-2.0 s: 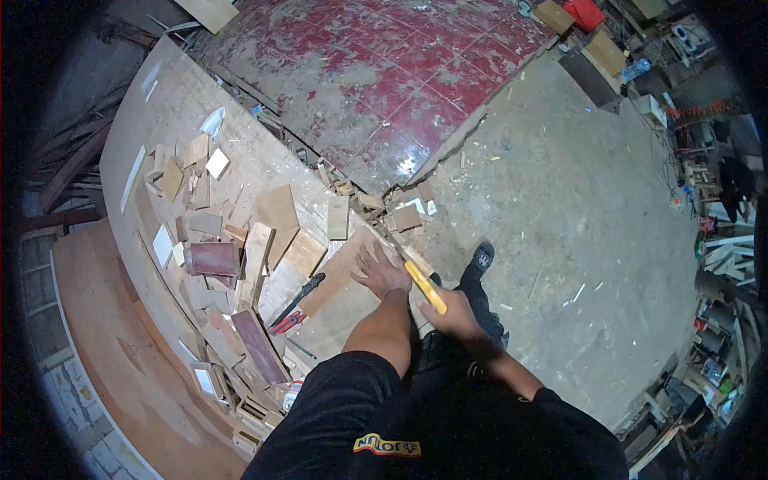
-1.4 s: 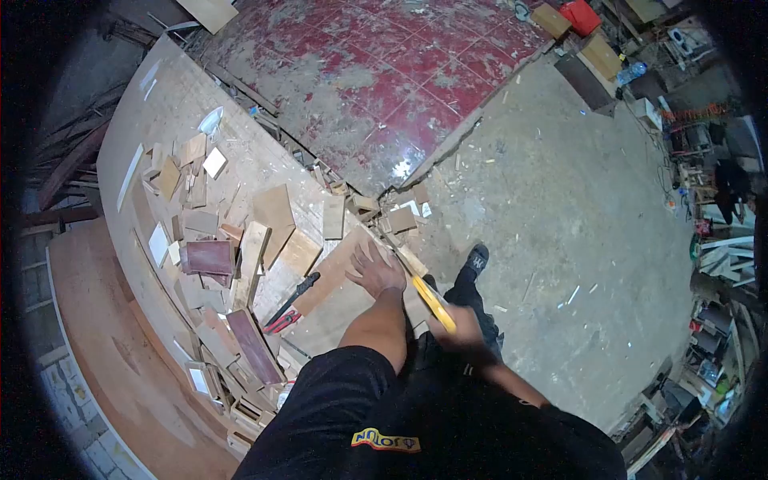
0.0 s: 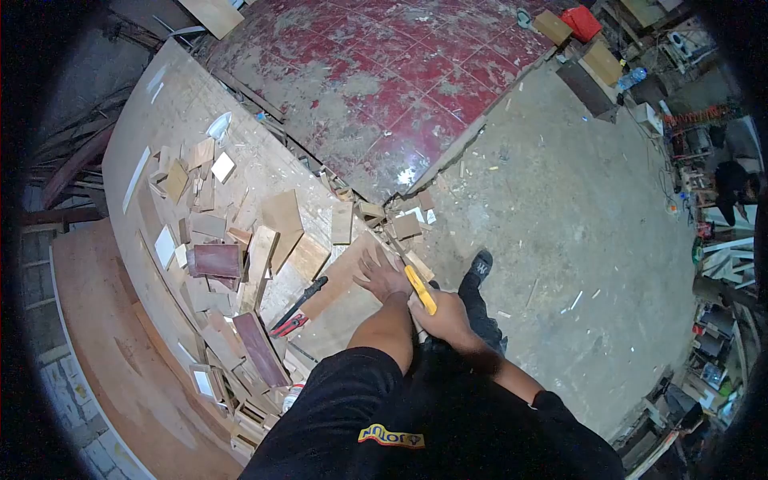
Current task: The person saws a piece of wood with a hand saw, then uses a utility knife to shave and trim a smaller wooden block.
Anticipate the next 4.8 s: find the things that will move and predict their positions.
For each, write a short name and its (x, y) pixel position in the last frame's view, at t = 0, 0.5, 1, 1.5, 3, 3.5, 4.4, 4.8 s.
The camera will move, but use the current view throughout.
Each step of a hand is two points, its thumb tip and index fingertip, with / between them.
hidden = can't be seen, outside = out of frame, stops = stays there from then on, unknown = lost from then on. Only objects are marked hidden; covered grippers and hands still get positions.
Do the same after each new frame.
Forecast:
hand saw with yellow handle: (414, 280) (419, 280) (418, 279) (423, 288) (433, 298) (432, 295) (450, 318) (429, 292)
right hand: (419, 301)/(431, 303) (424, 302)/(434, 301) (423, 302)/(435, 305) (428, 312)/(436, 311) (438, 328)/(445, 325) (441, 321)/(446, 324) (456, 348)/(463, 348) (432, 322)/(447, 323)

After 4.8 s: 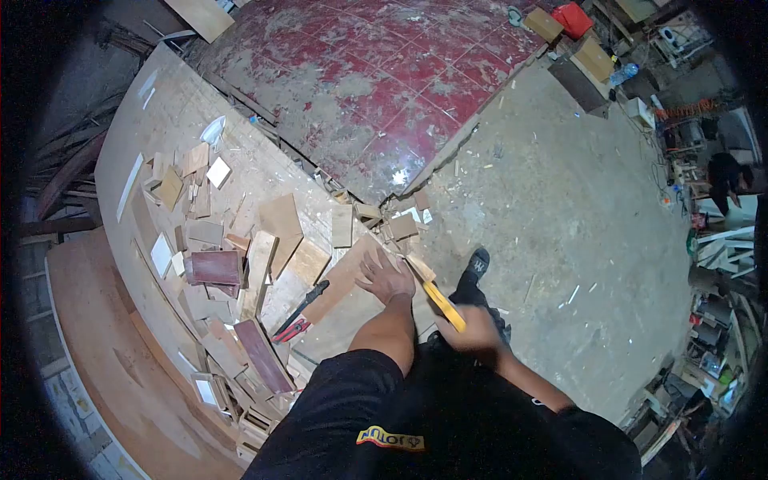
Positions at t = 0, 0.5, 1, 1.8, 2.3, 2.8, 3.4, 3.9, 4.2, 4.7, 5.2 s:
hand saw with yellow handle: (433, 293) (438, 296) (438, 303) (433, 293) (441, 303) (451, 312) (432, 292) (436, 298) (451, 315) (442, 305) (445, 311)
right hand: (438, 323)/(453, 322) (446, 329)/(454, 326) (445, 332)/(453, 328) (440, 319)/(446, 320) (447, 331)/(455, 331) (461, 339)/(466, 338) (435, 313)/(444, 316) (440, 322)/(448, 325) (458, 344)/(467, 344) (453, 338)/(458, 336) (457, 346)/(462, 343)

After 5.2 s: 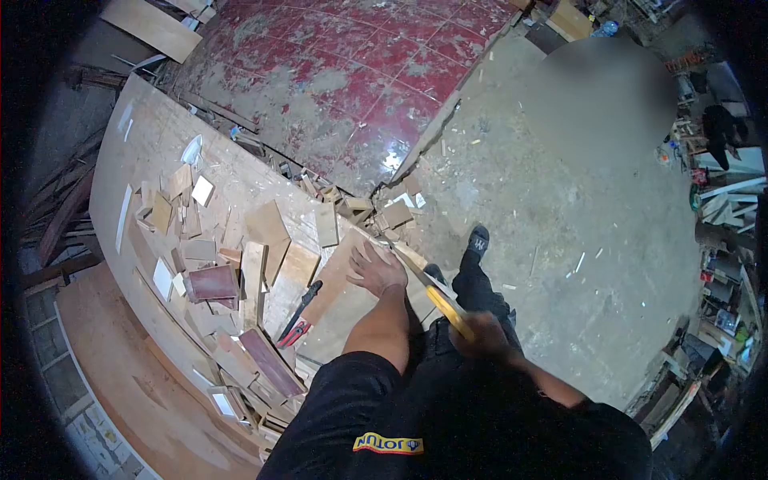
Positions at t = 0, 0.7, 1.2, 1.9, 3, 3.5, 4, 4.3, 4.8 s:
hand saw with yellow handle: (437, 299) (443, 307) (442, 307) (430, 290) (425, 286) (429, 286) (435, 291) (437, 300) (432, 292)
right hand: (453, 334)/(458, 330) (463, 335)/(467, 335) (458, 341)/(465, 338) (438, 316)/(445, 313) (436, 311)/(444, 308) (439, 313)/(448, 312) (448, 318)/(454, 316) (447, 332)/(453, 330) (442, 322)/(450, 320)

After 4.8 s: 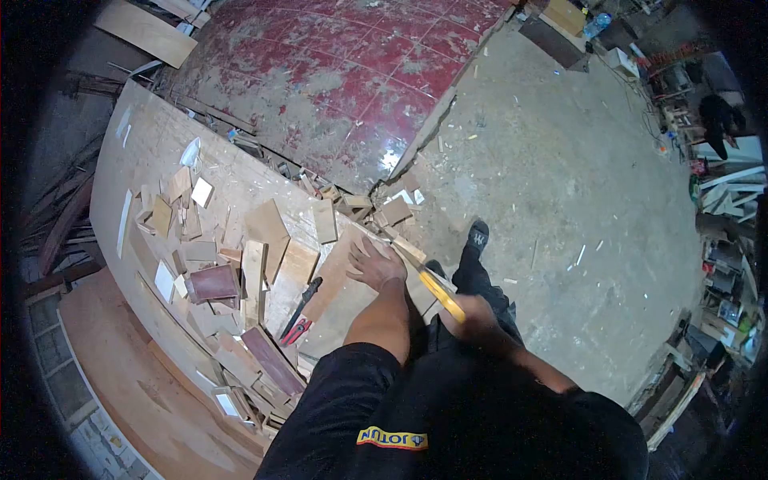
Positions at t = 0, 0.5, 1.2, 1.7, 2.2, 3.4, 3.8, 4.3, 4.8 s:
hand saw with yellow handle: (431, 284) (420, 276) (457, 306) (418, 273) (413, 269) (414, 268) (414, 264) (415, 265) (420, 273)
right hand: (441, 314)/(450, 312) (429, 303)/(435, 293) (470, 337)/(476, 334) (426, 303)/(429, 286) (415, 295)/(430, 291) (416, 290)/(430, 288) (418, 286)/(433, 286) (422, 289)/(434, 290) (425, 295)/(432, 292)

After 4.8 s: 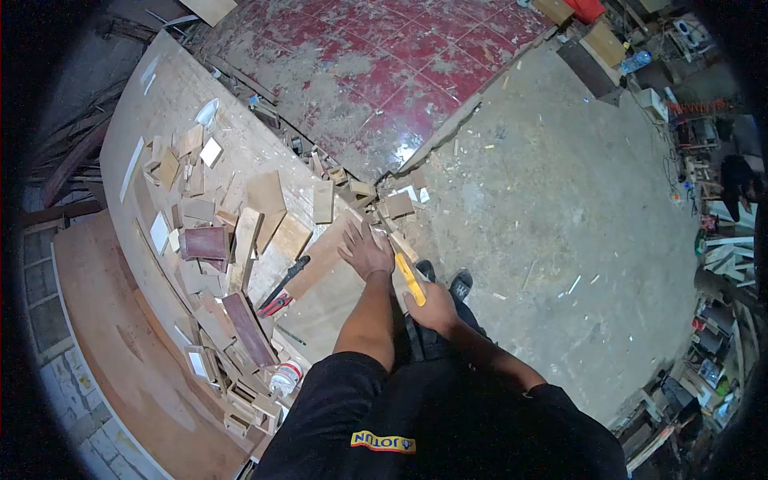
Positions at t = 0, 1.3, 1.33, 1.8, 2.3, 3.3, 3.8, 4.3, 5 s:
hand saw with yellow handle: (406, 271) (399, 267) (399, 267) (400, 265) (399, 265) (417, 306) (423, 313) (420, 302) (417, 296)
right hand: (406, 294)/(414, 292) (395, 286)/(408, 285) (395, 286)/(408, 286) (399, 285)/(410, 289) (398, 284)/(409, 286) (420, 337)/(431, 338) (427, 344)/(437, 347) (426, 331)/(435, 336) (421, 327)/(430, 331)

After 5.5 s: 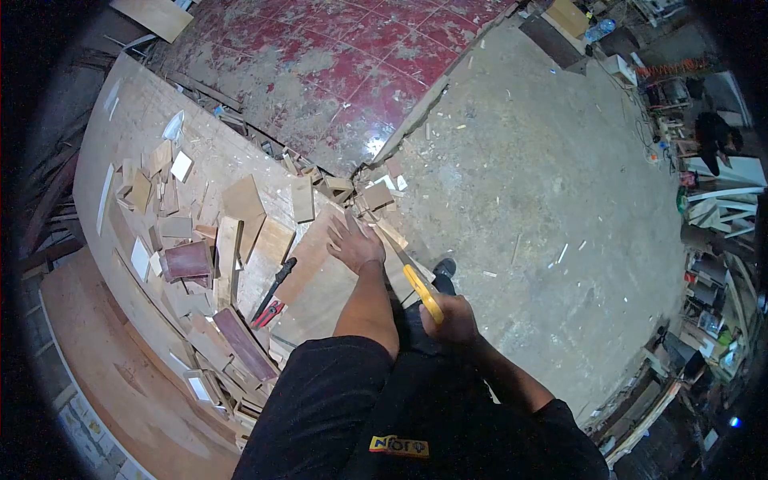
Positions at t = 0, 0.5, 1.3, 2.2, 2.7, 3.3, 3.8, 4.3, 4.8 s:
hand saw with yellow handle: (414, 280) (414, 279) (405, 265) (394, 251) (427, 287) (421, 283) (425, 288) (419, 285) (403, 274)
right hand: (424, 309)/(432, 312) (424, 308)/(430, 310) (412, 286)/(416, 283) (401, 271)/(410, 271) (439, 314)/(446, 318) (428, 315)/(436, 312) (433, 316)/(441, 316) (430, 317)/(440, 318) (405, 301)/(417, 297)

